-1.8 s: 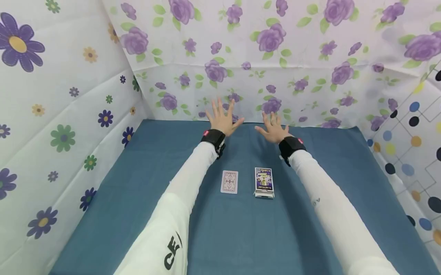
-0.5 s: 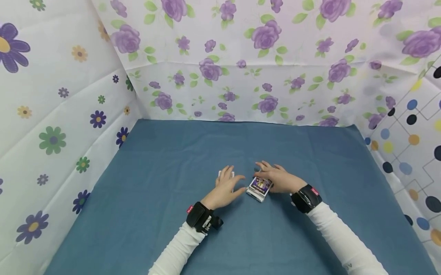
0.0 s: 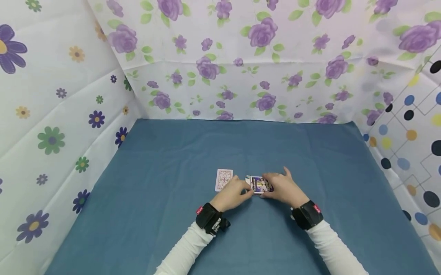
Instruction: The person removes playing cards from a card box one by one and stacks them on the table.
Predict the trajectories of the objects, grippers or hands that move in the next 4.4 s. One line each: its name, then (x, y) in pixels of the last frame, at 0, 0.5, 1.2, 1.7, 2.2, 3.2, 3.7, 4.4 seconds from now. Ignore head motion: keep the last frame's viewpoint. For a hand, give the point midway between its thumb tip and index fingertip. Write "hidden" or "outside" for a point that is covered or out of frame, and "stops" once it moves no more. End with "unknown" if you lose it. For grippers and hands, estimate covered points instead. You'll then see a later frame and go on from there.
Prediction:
red-backed playing card: hidden hidden (239, 183) (235, 183) (217, 174) (217, 178) (218, 181) (213, 184)
left hand: (250, 192) (245, 184) (243, 184) (239, 182) (213, 173) (215, 163) (215, 166) (231, 167)

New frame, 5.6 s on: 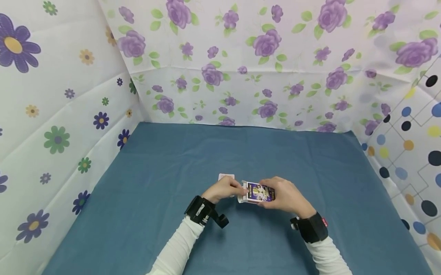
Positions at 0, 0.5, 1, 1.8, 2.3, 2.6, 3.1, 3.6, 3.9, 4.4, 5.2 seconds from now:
red-backed playing card: hidden (245, 186) (246, 184) (239, 171) (221, 166) (226, 179) (229, 182) (229, 181) (225, 187) stops
left hand: (242, 193) (240, 191) (237, 189) (216, 175) (204, 166) (211, 173) (217, 176) (217, 176) (218, 176) (230, 175) (241, 193)

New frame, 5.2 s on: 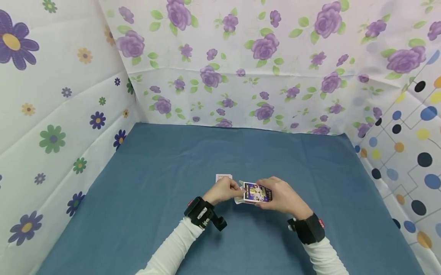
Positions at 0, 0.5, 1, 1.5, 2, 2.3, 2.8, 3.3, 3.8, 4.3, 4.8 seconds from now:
red-backed playing card: hidden (242, 193) (243, 191) (240, 183) (226, 176) (224, 184) (228, 185) (228, 185) (226, 182) stops
left hand: (239, 194) (238, 195) (235, 199) (222, 185) (207, 172) (209, 173) (216, 175) (216, 176) (216, 176) (242, 193) (239, 198)

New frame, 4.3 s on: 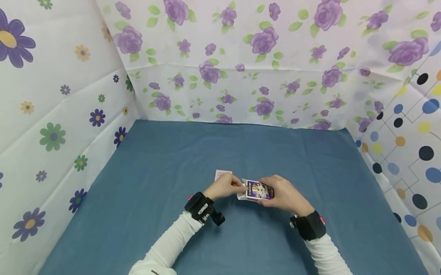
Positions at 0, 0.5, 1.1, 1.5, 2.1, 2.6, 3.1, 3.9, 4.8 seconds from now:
red-backed playing card: hidden hidden (241, 191) (234, 184) (219, 180) (220, 181) (222, 181) (224, 177) (224, 177)
left hand: (242, 189) (239, 194) (238, 194) (225, 187) (208, 171) (210, 168) (212, 169) (242, 189) (239, 199)

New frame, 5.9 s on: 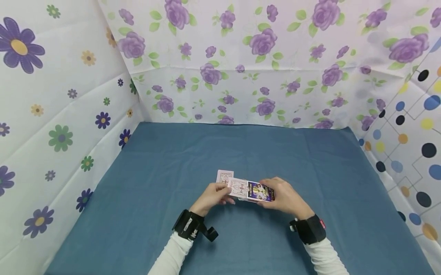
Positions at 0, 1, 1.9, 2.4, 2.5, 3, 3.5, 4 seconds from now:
red-backed playing card: (237, 188) (234, 179) (224, 181) (226, 179) (226, 179) (223, 170) stops
left hand: (230, 190) (216, 177) (215, 168) (215, 170) (215, 170) (238, 180) (240, 192) (237, 198)

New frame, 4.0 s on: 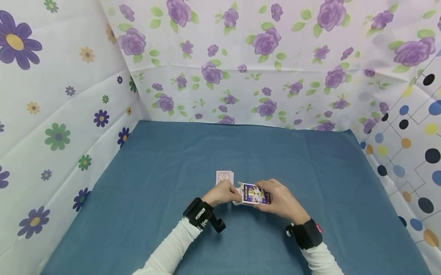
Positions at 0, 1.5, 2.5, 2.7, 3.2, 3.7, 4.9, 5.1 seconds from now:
red-backed playing card: hidden (238, 185) (220, 182) (222, 180) (223, 182) (225, 182) (225, 175) (225, 175)
left hand: (237, 200) (228, 181) (210, 170) (213, 169) (217, 171) (219, 171) (242, 192) (242, 190)

